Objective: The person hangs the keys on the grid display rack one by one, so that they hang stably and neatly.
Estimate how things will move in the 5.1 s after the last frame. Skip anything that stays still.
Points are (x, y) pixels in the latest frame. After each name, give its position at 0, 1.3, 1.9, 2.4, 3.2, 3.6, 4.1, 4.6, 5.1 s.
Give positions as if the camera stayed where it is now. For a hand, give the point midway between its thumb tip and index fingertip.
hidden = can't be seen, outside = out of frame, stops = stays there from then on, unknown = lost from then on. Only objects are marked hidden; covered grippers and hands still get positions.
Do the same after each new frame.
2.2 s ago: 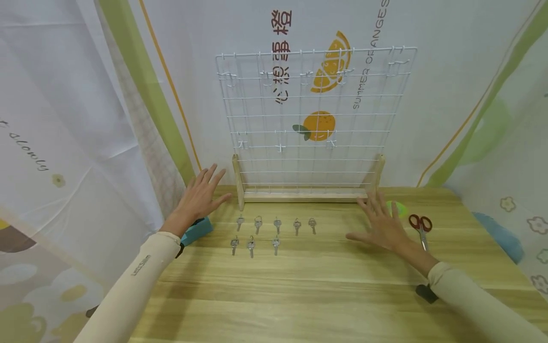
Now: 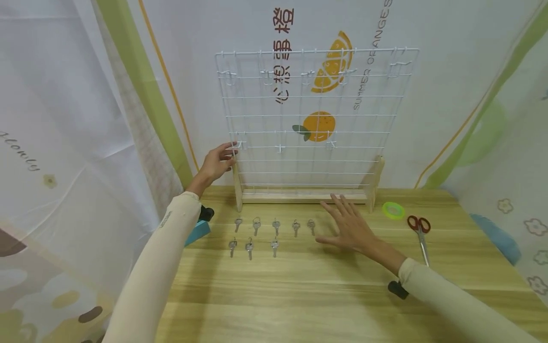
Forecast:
right hand: (320, 221) (293, 218) (278, 216) (264, 217) (247, 214) (240, 214) (238, 216) stops

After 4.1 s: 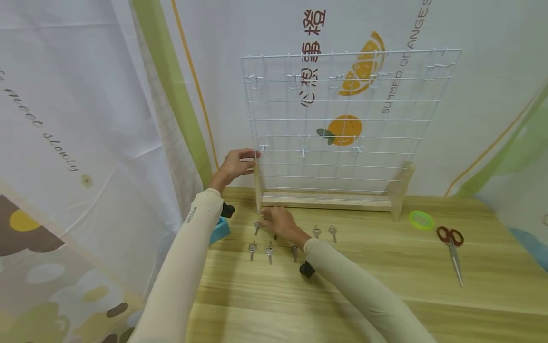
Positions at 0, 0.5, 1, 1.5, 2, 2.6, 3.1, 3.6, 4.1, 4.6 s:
silver key with ring: (257, 227) (257, 228) (257, 230) (261, 220) (262, 209) (261, 195) (258, 172) (255, 148) (252, 124) (253, 99)
right hand: (258, 220) (255, 222) (256, 221) (259, 215) (261, 205) (260, 188) (259, 164) (253, 137) (251, 108) (252, 83)

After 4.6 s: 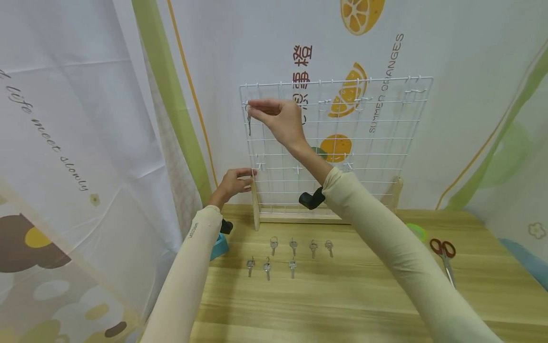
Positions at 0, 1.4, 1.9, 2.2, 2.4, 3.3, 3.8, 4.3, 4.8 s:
right hand: (248, 107) (249, 106) (253, 110) (256, 117) (259, 123) (273, 156) (277, 171) (278, 181) (278, 196)

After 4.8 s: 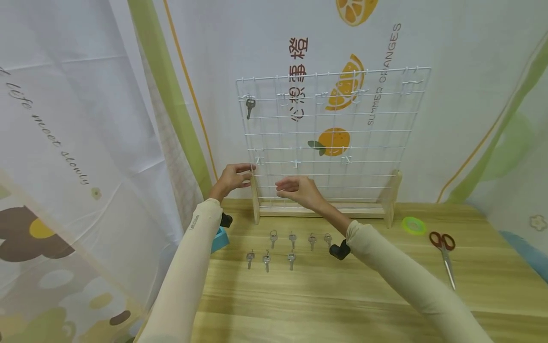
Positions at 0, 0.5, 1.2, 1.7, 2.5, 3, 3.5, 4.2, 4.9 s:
silver key with ring: (273, 239) (273, 239) (273, 239) (273, 239) (273, 239) (274, 229) (275, 217) (276, 198) (278, 166)
right hand: (276, 190) (276, 204) (275, 222) (274, 231) (270, 234) (274, 226) (275, 213) (275, 190) (279, 155)

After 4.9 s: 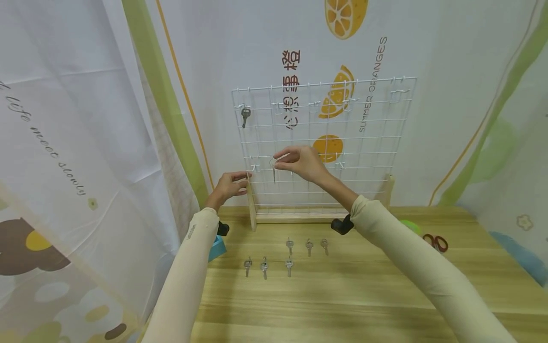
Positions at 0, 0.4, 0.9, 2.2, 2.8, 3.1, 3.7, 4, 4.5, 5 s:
silver key with ring: (274, 172) (276, 160) (279, 134) (277, 119) stops
right hand: (274, 162) (277, 147) (280, 122) (277, 106) (280, 109) (283, 120) (288, 136) (291, 149) (296, 180) (294, 210)

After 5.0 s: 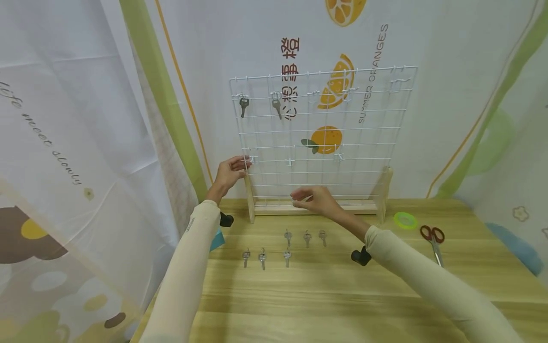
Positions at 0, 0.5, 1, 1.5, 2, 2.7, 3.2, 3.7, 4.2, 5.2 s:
silver key with ring: (288, 237) (288, 237) (288, 237) (288, 238) (287, 237) (289, 231) (292, 214) (296, 201) (302, 179) (316, 118)
right hand: (292, 202) (292, 214) (289, 226) (286, 231) (285, 232) (288, 225) (293, 207) (297, 191) (304, 168) (318, 103)

